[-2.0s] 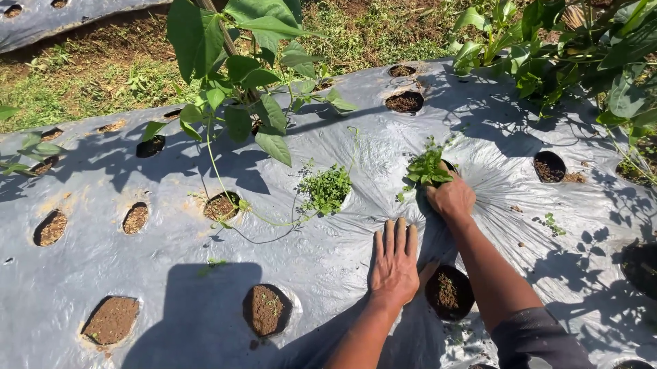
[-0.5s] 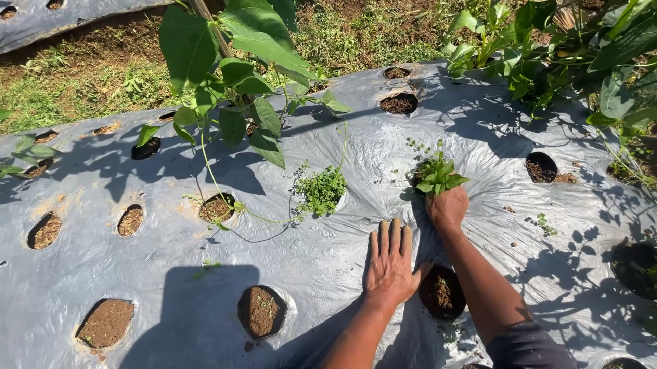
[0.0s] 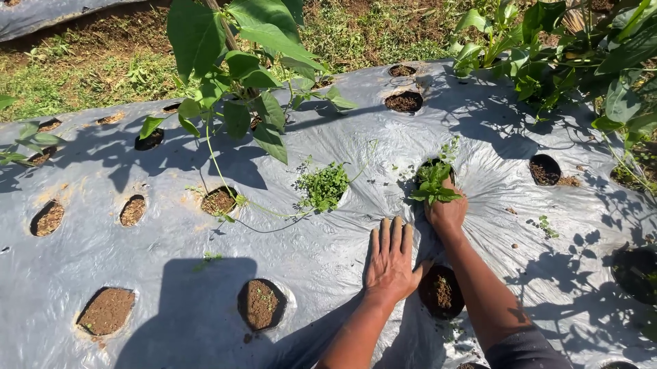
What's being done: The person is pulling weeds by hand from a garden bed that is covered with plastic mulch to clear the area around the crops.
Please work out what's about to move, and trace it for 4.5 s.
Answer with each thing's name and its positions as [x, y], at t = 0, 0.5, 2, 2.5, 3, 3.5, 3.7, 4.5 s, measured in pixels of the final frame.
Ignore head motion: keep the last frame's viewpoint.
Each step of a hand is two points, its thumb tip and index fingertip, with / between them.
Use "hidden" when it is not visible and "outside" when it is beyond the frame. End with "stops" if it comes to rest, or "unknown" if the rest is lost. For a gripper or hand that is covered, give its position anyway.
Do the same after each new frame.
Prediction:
bunch of leafy green weeds: [434, 183] [426, 195] [335, 185] [356, 181] [345, 186] [336, 186] [337, 185] [326, 184]
left hand: [425, 263]/[409, 223] [397, 263]/[387, 231] [319, 240]/[302, 218] [317, 240]/[301, 220] [314, 240]/[300, 220] [316, 240]/[302, 220] [317, 240]/[301, 221] [320, 240]/[307, 220]
right hand: [438, 194]/[438, 187] [423, 207]/[428, 207] [336, 209]/[351, 204] [359, 208]/[368, 202] [350, 206]/[358, 204] [338, 208]/[349, 197] [340, 208]/[351, 201] [329, 205]/[337, 207]

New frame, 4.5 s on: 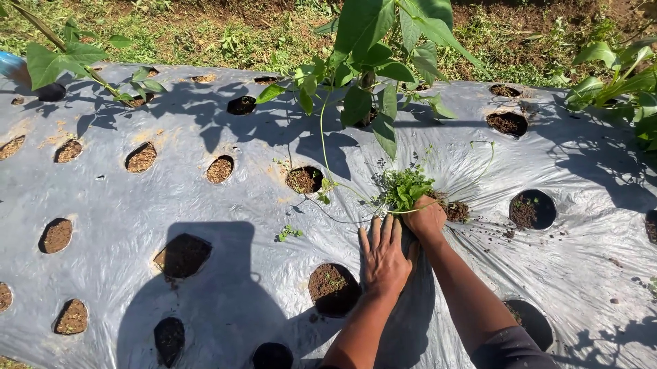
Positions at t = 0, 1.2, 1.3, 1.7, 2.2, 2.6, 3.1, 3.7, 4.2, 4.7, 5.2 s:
bunch of leafy green weeds: [409, 189] [414, 186] [416, 187] [417, 186] [411, 192] [408, 186] [408, 193] [403, 189] [409, 192] [407, 195] [422, 191]
left hand: [409, 244]/[397, 221] [411, 244]/[398, 227] [411, 245]/[398, 227] [397, 244]/[397, 224] [409, 246]/[398, 224] [406, 244]/[397, 224] [411, 247]/[398, 223] [395, 244]/[395, 227] [411, 245]/[397, 220] stops
right hand: [407, 211]/[413, 214] [404, 210]/[414, 218] [414, 212]/[420, 217] [417, 208]/[425, 209] [406, 209]/[414, 210] [411, 206]/[422, 196] [407, 215]/[416, 213] [408, 212]/[425, 201] [408, 206]/[416, 200] [406, 213]/[416, 211] [416, 214]/[426, 216]

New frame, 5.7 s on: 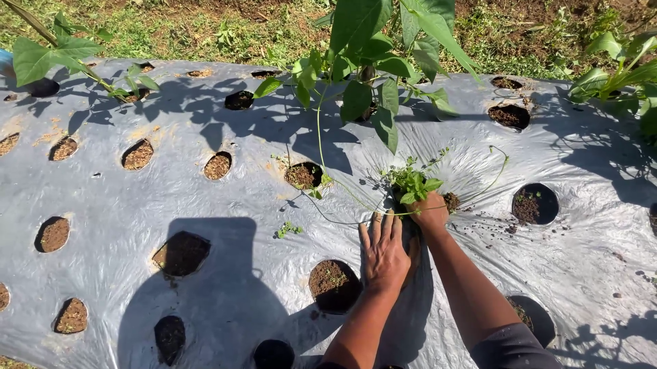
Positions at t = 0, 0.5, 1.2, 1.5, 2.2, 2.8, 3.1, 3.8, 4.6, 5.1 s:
bunch of leafy green weeds: [414, 184] [401, 188] [428, 191] [451, 237] [470, 331] [442, 230] [419, 223] outside outside outside
left hand: [408, 239]/[396, 217] [402, 237]/[397, 220] [412, 243]/[397, 220] [419, 250]/[403, 221] [443, 368]/[439, 314] [402, 328]/[408, 306] [415, 319]/[411, 289] outside outside outside
right hand: [415, 204]/[422, 205] [405, 201]/[411, 203] [437, 200]/[418, 211] [435, 254]/[433, 253] [462, 361]/[460, 355] [437, 259]/[435, 263] [426, 256]/[425, 260] outside outside outside

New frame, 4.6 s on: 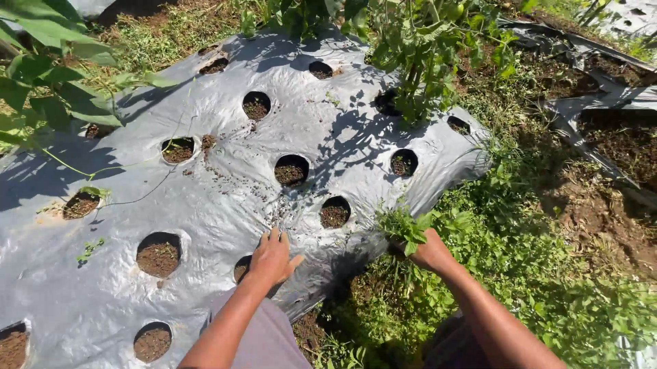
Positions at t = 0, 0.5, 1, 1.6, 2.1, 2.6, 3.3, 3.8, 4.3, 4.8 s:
bunch of leafy green weeds: [404, 227] [344, 276] [353, 315] stops
tuft of thin grass: hidden hidden hidden hidden hidden [400, 245] [400, 252] [399, 251] [402, 250] [409, 269]
left hand: [304, 259]/[283, 234] [293, 253]/[282, 245] [300, 243]/[283, 238] [298, 244]/[291, 242] [380, 243]/[379, 240] [383, 248]/[396, 239] [375, 226]/[395, 224] [376, 229]/[395, 225] [378, 233]/[396, 228] [386, 258]/[391, 251]
right hand: [402, 255]/[400, 252] [376, 294]/[369, 275] [409, 245]/[408, 244] [410, 241]/[410, 245] [399, 279]/[405, 273] [379, 268]/[383, 251] [385, 280]/[386, 273] [371, 270]/[377, 266] [391, 270]/[393, 263] [424, 303]/[415, 290]

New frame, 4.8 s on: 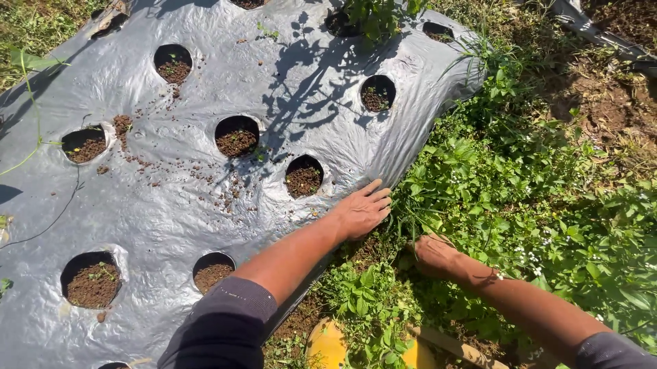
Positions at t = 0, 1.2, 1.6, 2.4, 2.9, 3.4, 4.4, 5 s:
left hand: [381, 219]/[386, 208] [375, 220]/[367, 218] [372, 218]/[363, 224] [373, 221]/[369, 219] [371, 226]/[370, 219] [369, 229]/[369, 219] [373, 222]/[367, 222] [372, 224]/[368, 221]
right hand: [437, 257]/[424, 244] [394, 216]/[402, 219] [397, 260]/[397, 258] [405, 238]/[411, 237] [392, 205]/[407, 204] [418, 211]/[426, 228] [399, 247]/[400, 263] [390, 222]/[391, 212]

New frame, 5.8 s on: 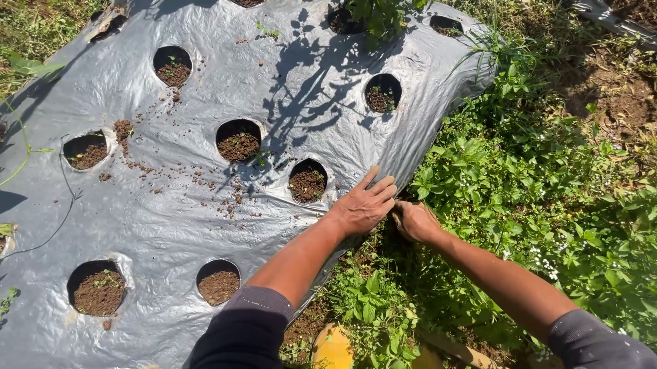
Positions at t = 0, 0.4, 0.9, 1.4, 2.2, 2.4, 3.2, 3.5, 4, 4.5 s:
right hand: [393, 222]/[395, 216] [388, 241]/[391, 230] [379, 234]/[389, 240] [372, 261]/[389, 253] [380, 232]/[386, 232] [387, 241]/[394, 240] [395, 252]/[400, 260] [402, 235]/[407, 241] [426, 274]/[420, 262] [412, 305]/[403, 297]

